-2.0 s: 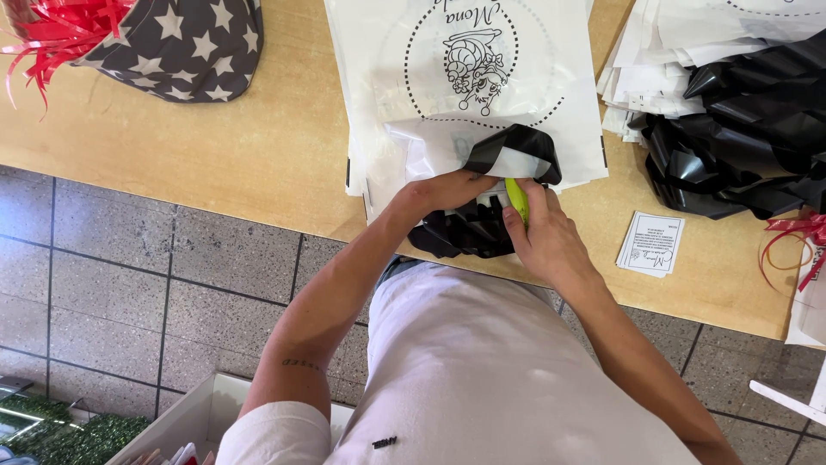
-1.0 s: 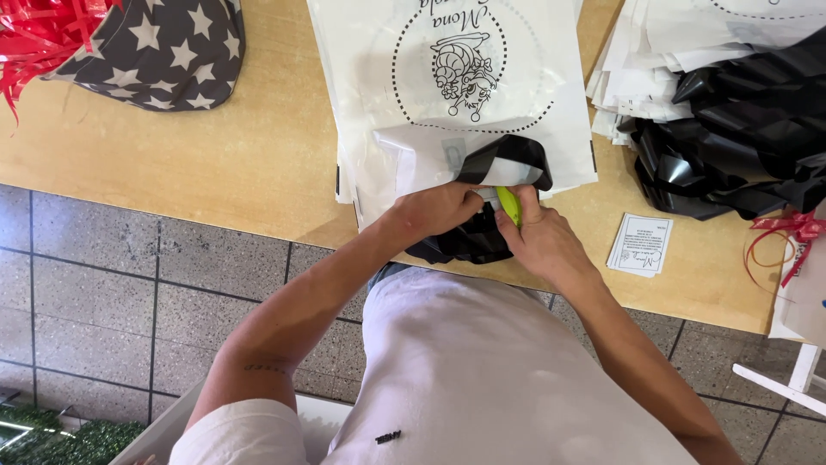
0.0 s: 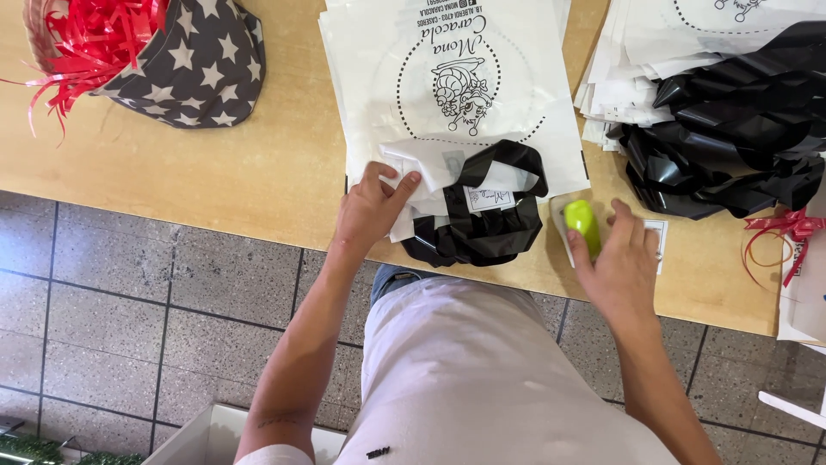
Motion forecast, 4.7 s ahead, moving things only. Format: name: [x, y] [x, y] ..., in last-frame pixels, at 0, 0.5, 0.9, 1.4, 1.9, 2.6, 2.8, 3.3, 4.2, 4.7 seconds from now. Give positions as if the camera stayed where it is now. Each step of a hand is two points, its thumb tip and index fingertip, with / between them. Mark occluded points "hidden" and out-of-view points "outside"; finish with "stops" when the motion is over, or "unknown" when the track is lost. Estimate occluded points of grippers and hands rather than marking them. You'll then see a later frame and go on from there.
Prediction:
white printed bag with black handles: [461, 106] [453, 105] [454, 117] [464, 119] outside [802, 6] outside outside [719, 20] outside
left hand: [420, 175]/[394, 183] [379, 184]/[382, 187] [347, 189]/[343, 194] [371, 152]/[368, 151] outside outside outside [626, 40]/[614, 44] [677, 32]/[649, 4] outside
right hand: [574, 232]/[612, 205] [555, 175]/[563, 150] [578, 160]/[570, 140] [586, 176]/[577, 159] outside outside outside outside outside outside

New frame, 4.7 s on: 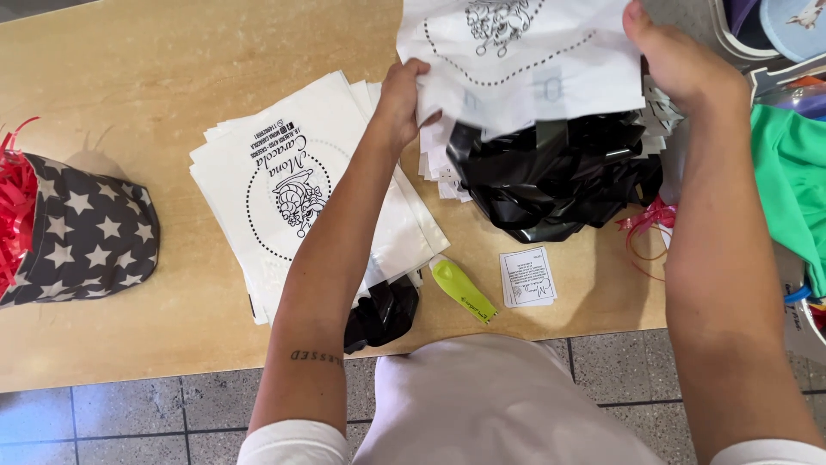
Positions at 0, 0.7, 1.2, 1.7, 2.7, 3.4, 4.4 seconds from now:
white printed bag with black handles: [510, 36] [547, 37] [524, 63] stops
small white printed card: [528, 276] [528, 276] [528, 276] [538, 270] [361, 301] [345, 292] [337, 284]
left hand: [425, 66]/[422, 68] [466, 32]/[460, 80] [385, 194]/[380, 174] [342, 295]/[334, 279] [318, 284]/[319, 278] [323, 282]/[325, 279] [319, 273]/[320, 267]
right hand: [629, 3]/[615, 48] [616, 141]/[633, 135] [550, 273]/[565, 251] [551, 277]/[560, 274] [376, 285]/[377, 277] [356, 266]/[360, 261] [339, 302]/[340, 271]

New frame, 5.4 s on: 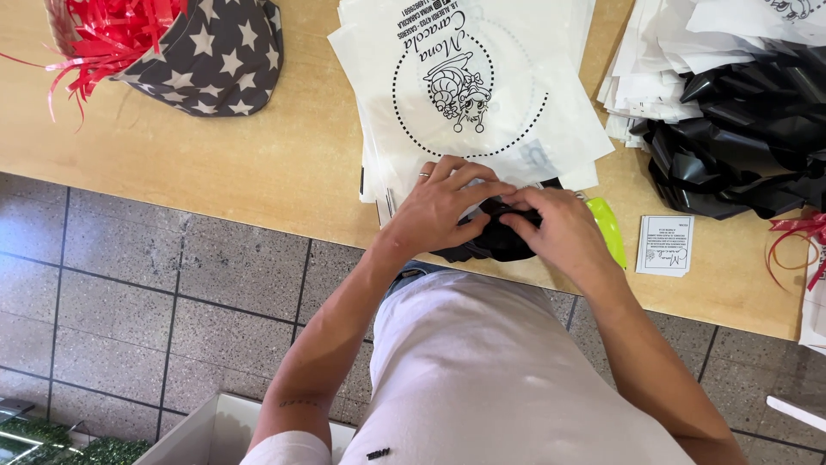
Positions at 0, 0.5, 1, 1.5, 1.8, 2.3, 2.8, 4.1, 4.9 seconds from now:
white printed bag with black handles: [465, 103] [457, 101] [454, 102] [453, 97] [454, 94] [454, 91] [455, 90] [458, 95] [449, 98]
small white printed card: hidden hidden [500, 195] hidden hidden hidden hidden [465, 182] [474, 187]
left hand: [488, 216]/[505, 191] [479, 193]/[469, 184] [492, 180]/[490, 173] [477, 127]/[477, 134] [474, 116]/[475, 130] [478, 117]/[473, 128] [472, 99]/[465, 109] [463, 125]/[460, 71] [467, 211]/[472, 188]
right hand: [506, 221]/[507, 204] [522, 207]/[527, 178] [520, 174]/[524, 156] [502, 229]/[502, 199] [500, 208]/[506, 205] [504, 209]/[504, 209] [504, 247]/[506, 243] [482, 194]/[475, 166] [513, 139]/[500, 115]

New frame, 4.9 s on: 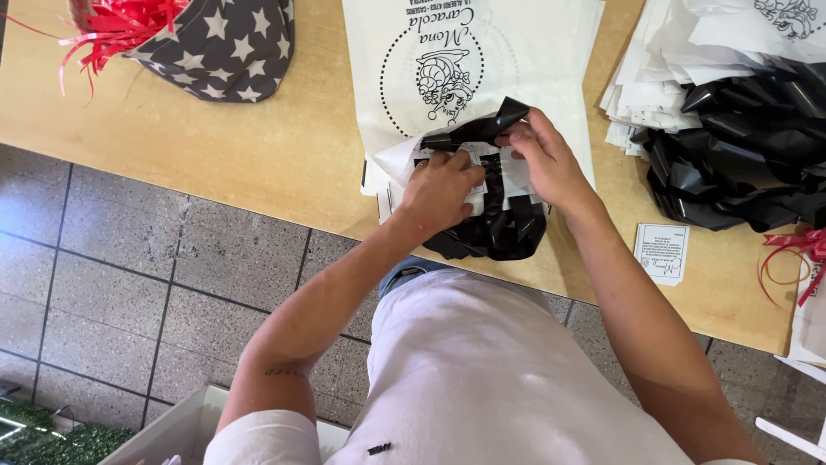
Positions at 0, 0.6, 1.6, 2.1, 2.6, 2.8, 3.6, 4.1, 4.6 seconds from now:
lime green stapler: [600, 238] [600, 238] [600, 238] [600, 238] [590, 232] [593, 226] [541, 204] [518, 199] [532, 189]
white printed bag with black handles: [454, 96] [455, 92] [471, 85] [478, 83] [473, 90] stops
small white printed card: [475, 185] [480, 177] [497, 164] [491, 157] [496, 165] [498, 169] [505, 182] [495, 183] [514, 181]
left hand: [467, 208]/[473, 185] [469, 194]/[475, 182] [480, 189]/[494, 171] [479, 183]/[486, 173] [486, 180]/[506, 175] [480, 183]/[502, 175] [486, 182]/[492, 183] [482, 185]/[482, 185] [498, 185]/[497, 182]
right hand: [515, 137]/[504, 113] [522, 141]/[535, 120] [538, 115]/[539, 74] [582, 107]/[616, 34] [568, 250]/[594, 201] [589, 238]/[599, 200] [544, 234]/[544, 186] [524, 227]/[521, 185] [537, 213]/[541, 168]

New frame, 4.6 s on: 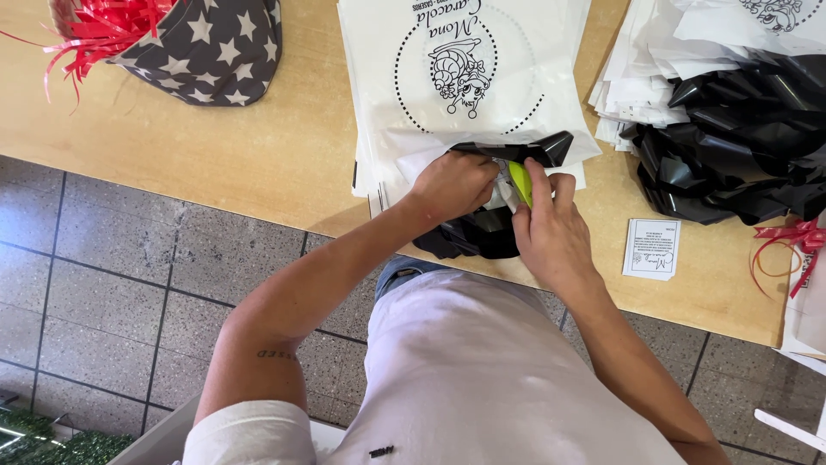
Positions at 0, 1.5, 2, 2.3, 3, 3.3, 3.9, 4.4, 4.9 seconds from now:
lime green stapler: [520, 186] [497, 186] [496, 185] [496, 182] [496, 183] [495, 183] [495, 183] [493, 191] [552, 233]
small white printed card: [503, 178] [480, 182] [481, 187] [480, 181] [479, 185] [478, 181] [479, 180] [477, 187] [479, 181]
left hand: [488, 183]/[487, 180] [487, 174]/[490, 168] [483, 162]/[501, 154] [478, 160]/[496, 146] [473, 166]/[498, 156] [470, 170]/[499, 150] [467, 169]/[495, 149] [463, 184]/[487, 159] [430, 185]/[421, 179]
right hand: [526, 210]/[529, 165] [496, 207]/[500, 165] [501, 208]/[501, 169] [500, 208]/[502, 171] [499, 208]/[500, 169] [498, 208]/[498, 168] [497, 206]/[498, 168] [492, 209]/[495, 176] [546, 257]/[555, 209]

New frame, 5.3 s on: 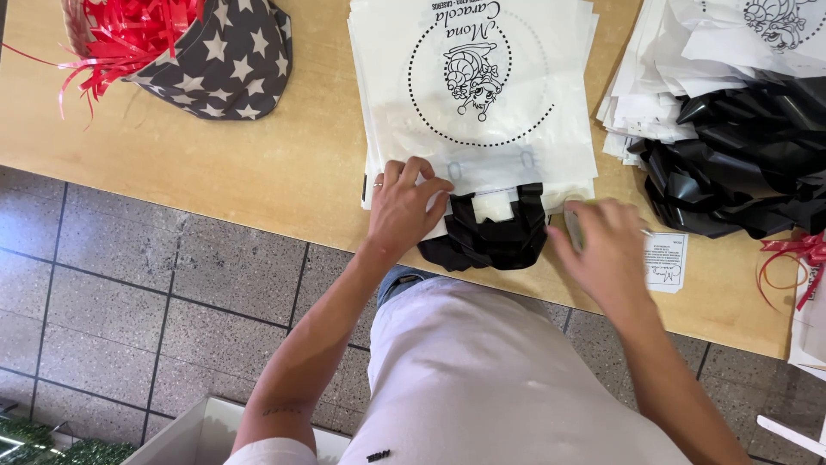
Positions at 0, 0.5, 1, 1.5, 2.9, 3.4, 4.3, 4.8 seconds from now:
lime green stapler: [573, 230] [598, 240] stops
white printed bag with black handles: [478, 94] [476, 95] [475, 96] [477, 91] outside [808, 40] outside outside
left hand: [444, 195]/[444, 191] [448, 168]/[448, 166] [409, 177]/[385, 161] [412, 193]/[396, 199] [594, 88]/[615, 116] [680, 54]/[687, 43] [801, 5]/[792, 7] [730, 52]/[703, 84]
right hand: [549, 228]/[564, 206] [512, 167]/[556, 149] [573, 174]/[598, 164] [576, 157]/[595, 153] outside outside outside outside

